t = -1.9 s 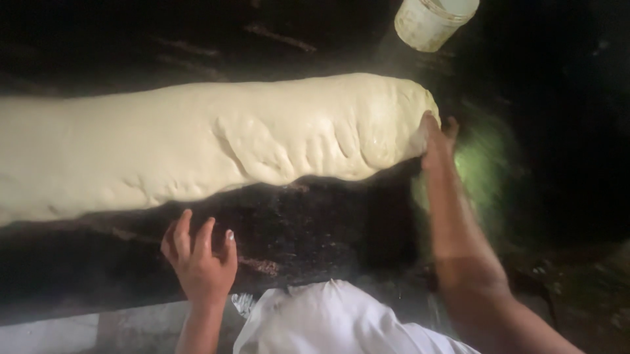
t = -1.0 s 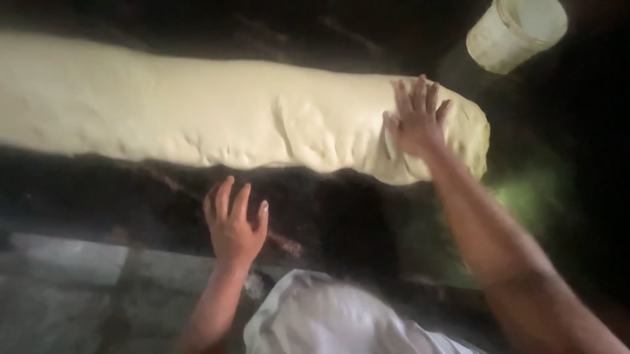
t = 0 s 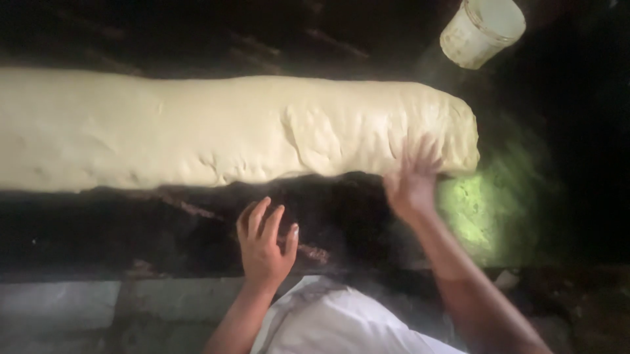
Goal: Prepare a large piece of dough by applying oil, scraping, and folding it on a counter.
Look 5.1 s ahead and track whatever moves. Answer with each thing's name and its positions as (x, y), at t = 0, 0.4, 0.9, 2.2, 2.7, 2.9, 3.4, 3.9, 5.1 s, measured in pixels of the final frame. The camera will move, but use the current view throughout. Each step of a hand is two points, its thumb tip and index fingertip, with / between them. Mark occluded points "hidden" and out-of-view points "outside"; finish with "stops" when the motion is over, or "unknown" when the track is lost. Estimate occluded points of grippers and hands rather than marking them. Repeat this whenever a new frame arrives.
stained white plastic oil tub: (482, 31) (482, 31) (531, 46) hidden (597, 113) (574, 159) stops
left hand: (294, 227)/(281, 208) (297, 224)/(284, 208) (289, 216)/(272, 203) (257, 219)/(245, 220) (270, 214)/(254, 212) (276, 211)/(259, 206) (296, 216)/(278, 211) (298, 223)/(286, 209) (257, 228)/(239, 212)
right hand: (388, 164)/(411, 129) (484, 149)/(449, 132) (514, 75)/(507, 67) unknown

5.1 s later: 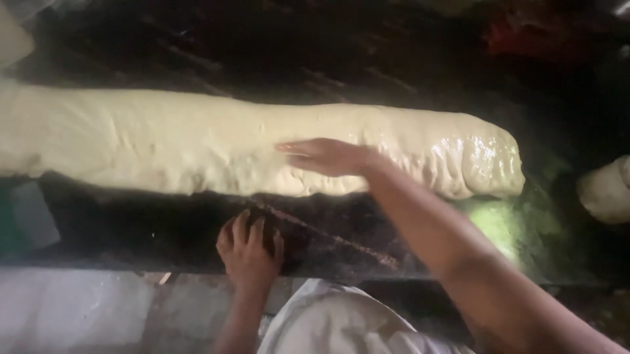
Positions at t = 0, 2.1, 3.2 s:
left hand: (276, 235)/(260, 218) (249, 242)/(230, 237) (111, 251)/(87, 244)
right hand: (288, 156)/(280, 138) (532, 124)/(518, 117) (9, 136)/(38, 93)

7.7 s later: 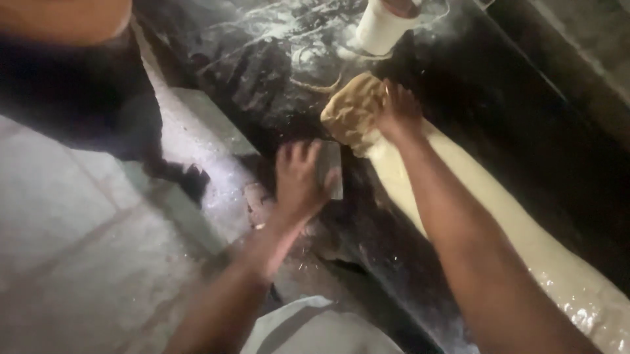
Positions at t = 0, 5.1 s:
right hand: (370, 92)/(387, 74) (592, 259)/(608, 256)

